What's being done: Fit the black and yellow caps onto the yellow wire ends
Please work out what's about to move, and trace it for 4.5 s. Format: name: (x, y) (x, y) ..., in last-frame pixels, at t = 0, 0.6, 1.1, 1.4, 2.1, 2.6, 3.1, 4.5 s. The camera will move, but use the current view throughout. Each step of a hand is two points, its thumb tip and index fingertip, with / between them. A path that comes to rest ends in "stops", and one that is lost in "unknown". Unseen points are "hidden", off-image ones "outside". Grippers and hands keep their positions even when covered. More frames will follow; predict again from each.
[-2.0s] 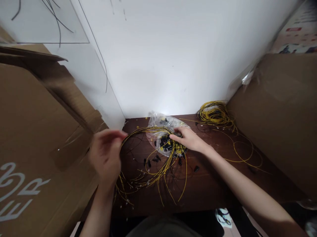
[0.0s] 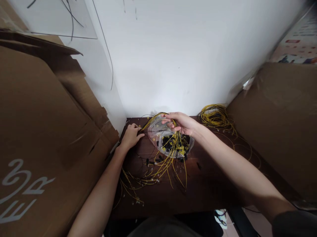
bundle of yellow and black wires: (151, 120) (156, 112) (165, 111) (171, 120) (186, 110) (195, 81) (181, 108) (178, 109)
left hand: (144, 134)/(143, 131) (141, 127)/(140, 129) (143, 123)/(143, 131) (146, 124)/(143, 131) (164, 113)/(158, 122) (170, 89)/(160, 98) (170, 106)/(163, 114) (157, 120)/(157, 125)
right hand: (164, 117)/(162, 117) (165, 121)/(168, 120) (183, 94)/(182, 97) (200, 111)/(202, 113) (211, 118)/(216, 122) (223, 88)/(226, 94) (204, 118)/(194, 98) (187, 111)/(187, 117)

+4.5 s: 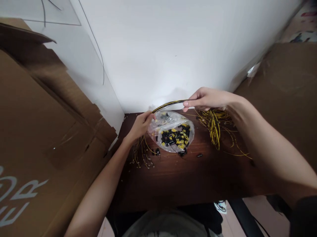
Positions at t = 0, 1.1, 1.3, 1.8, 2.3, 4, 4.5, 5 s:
bundle of yellow and black wires: (174, 103) (180, 107) (177, 110) (182, 114) (185, 82) (175, 116) (183, 117) (181, 121)
left hand: (154, 115)/(155, 120) (158, 117)/(156, 124) (157, 111)/(155, 117) (155, 118)/(153, 118) (126, 95)/(128, 105) (147, 114)/(145, 121) (142, 113)/(142, 119) (146, 110)/(144, 116)
right hand: (184, 105)/(185, 111) (200, 122)/(196, 122) (198, 135)/(187, 128) (212, 121)/(215, 127) (244, 70)/(272, 81) (217, 110)/(213, 110) (242, 112)/(253, 116) (244, 136)/(239, 137)

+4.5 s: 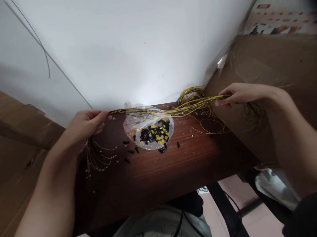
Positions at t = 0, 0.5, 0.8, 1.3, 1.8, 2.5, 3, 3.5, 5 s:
bundle of yellow and black wires: (158, 113) (157, 118) (156, 118) (154, 118) (152, 119) stops
left hand: (110, 113)/(113, 120) (115, 109)/(115, 116) (113, 107)/(114, 114) (114, 108)/(115, 114) (114, 110)/(115, 116) (116, 112)/(117, 119) stops
right hand: (213, 104)/(222, 107) (216, 127)/(212, 128) (216, 142)/(213, 143) (211, 132)/(214, 125) (193, 138)/(195, 140) (160, 151)/(164, 139) (167, 149)/(169, 144) (164, 148)/(170, 150) (168, 147)/(167, 149)

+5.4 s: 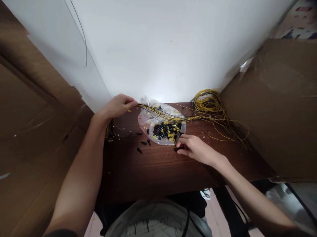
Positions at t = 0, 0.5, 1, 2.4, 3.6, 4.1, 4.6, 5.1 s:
right hand: (179, 150)/(178, 149) (149, 150)/(150, 138) (136, 152)/(136, 151) (138, 143)/(136, 136) (133, 150)/(127, 151) (123, 173)/(122, 171) (131, 158)/(133, 158) (143, 127)/(136, 125)

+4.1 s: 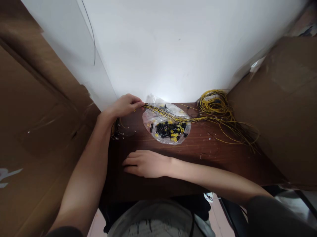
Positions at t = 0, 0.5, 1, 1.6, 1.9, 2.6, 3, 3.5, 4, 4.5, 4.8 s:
bundle of yellow and black wires: (172, 117) (173, 117) (174, 116) (175, 108) (183, 106) (188, 129) (188, 131) (184, 131) (184, 144) stops
left hand: (146, 105)/(143, 111) (147, 104)/(144, 111) (149, 103)/(147, 110) (153, 102)/(149, 111) (147, 105)/(144, 114) (155, 132)/(150, 139) (158, 132)/(154, 139) (163, 131)/(158, 140) (159, 131)/(154, 139) (164, 121)/(161, 114) (166, 116)/(165, 113)
right hand: (128, 172)/(126, 169) (136, 157)/(138, 157) (149, 126)/(142, 124) (178, 113)/(179, 119) (234, 100)/(228, 107) (235, 108)/(234, 114) (206, 114)/(201, 113) (180, 137)/(175, 132) (189, 126)/(187, 129) (166, 105)/(163, 106) (170, 102)/(166, 101)

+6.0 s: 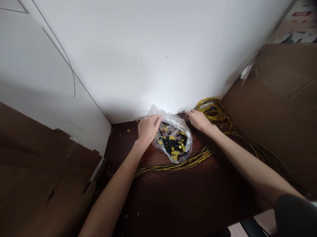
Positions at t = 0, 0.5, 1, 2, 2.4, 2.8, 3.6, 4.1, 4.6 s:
left hand: (162, 119)/(162, 119) (165, 124)/(165, 125) (133, 127)/(133, 123) (143, 128)/(144, 129) (168, 138)/(174, 138) (156, 143)/(158, 140) (153, 143)/(156, 142) (151, 138)/(153, 140) (157, 135)/(161, 136)
right hand: (189, 117)/(187, 118) (194, 115)/(190, 117) (175, 132)/(171, 131) (179, 137)/(175, 136) (181, 139)/(177, 138) (177, 137)/(173, 136) (178, 139)/(174, 140) stops

